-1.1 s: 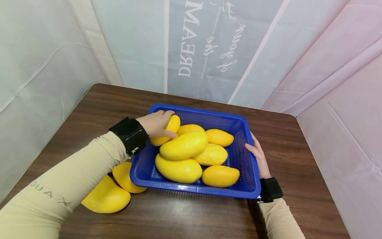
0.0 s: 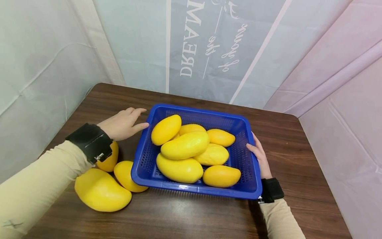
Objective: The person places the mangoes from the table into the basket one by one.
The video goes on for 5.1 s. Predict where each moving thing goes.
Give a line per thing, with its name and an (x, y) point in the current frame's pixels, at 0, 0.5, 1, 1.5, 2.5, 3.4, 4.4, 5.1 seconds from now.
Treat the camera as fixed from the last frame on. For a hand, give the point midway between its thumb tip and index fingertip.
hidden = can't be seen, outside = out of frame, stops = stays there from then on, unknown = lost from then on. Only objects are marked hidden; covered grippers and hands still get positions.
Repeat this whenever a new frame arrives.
golden yellow mango: (108, 158) (108, 158) (108, 158) (108, 155) (111, 145) (128, 122) (165, 160) (164, 167)
left hand: (148, 117) (128, 125) (116, 134) (113, 140) (117, 137) (135, 119) (177, 162) (176, 170)

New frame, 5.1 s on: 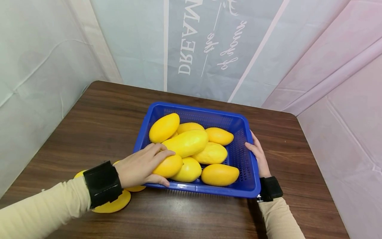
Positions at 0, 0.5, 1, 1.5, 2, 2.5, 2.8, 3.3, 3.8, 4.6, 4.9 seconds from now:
large yellow mango: (109, 202) (109, 202) (109, 202) (109, 202) (109, 202) (109, 202) (109, 202) (109, 202) (109, 202) (101, 195) (103, 195)
left hand: (174, 170) (176, 170) (177, 168) (177, 168) (176, 168) (173, 164) (159, 164) (138, 172) (121, 189) (113, 206) (115, 204)

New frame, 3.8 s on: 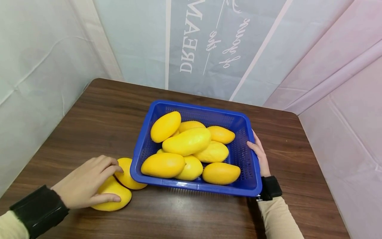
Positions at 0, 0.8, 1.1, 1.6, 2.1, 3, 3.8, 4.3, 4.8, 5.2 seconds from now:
large yellow mango: (107, 193) (105, 193) (106, 193) (106, 192) (109, 195) (124, 189) (157, 184) (178, 165) (184, 140) (196, 126)
left hand: (122, 187) (114, 203) (116, 202) (117, 200) (120, 203) (135, 197) (166, 189) (186, 168) (191, 143) (204, 128)

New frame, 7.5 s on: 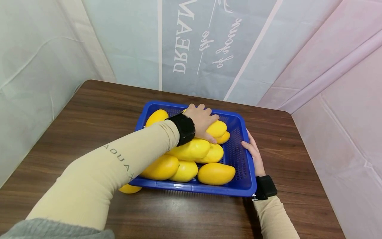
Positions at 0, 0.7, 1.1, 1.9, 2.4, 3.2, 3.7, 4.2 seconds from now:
golden yellow mango: (128, 188) (128, 188) (128, 188) (128, 188) (128, 188) (128, 188) (128, 188) (121, 181)
left hand: (220, 130) (222, 128) (218, 128) (203, 127) (173, 135) (132, 156) (131, 172) (134, 183)

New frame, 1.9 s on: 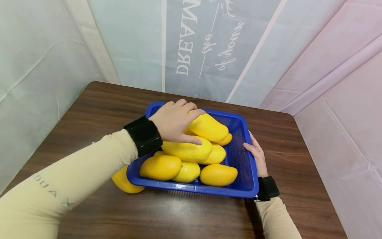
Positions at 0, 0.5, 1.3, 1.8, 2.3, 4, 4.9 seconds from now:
golden yellow mango: (125, 181) (125, 181) (125, 181) (125, 181) (128, 179) (120, 170) (111, 178)
left hand: (205, 128) (176, 135) (135, 156) (134, 172) (137, 182) (126, 175) (118, 183)

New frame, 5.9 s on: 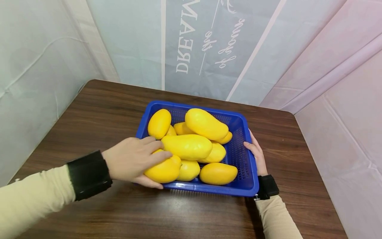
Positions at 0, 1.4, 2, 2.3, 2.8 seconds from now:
golden yellow mango: (159, 167) (206, 172) stops
left hand: (167, 173) (211, 176) (214, 174) stops

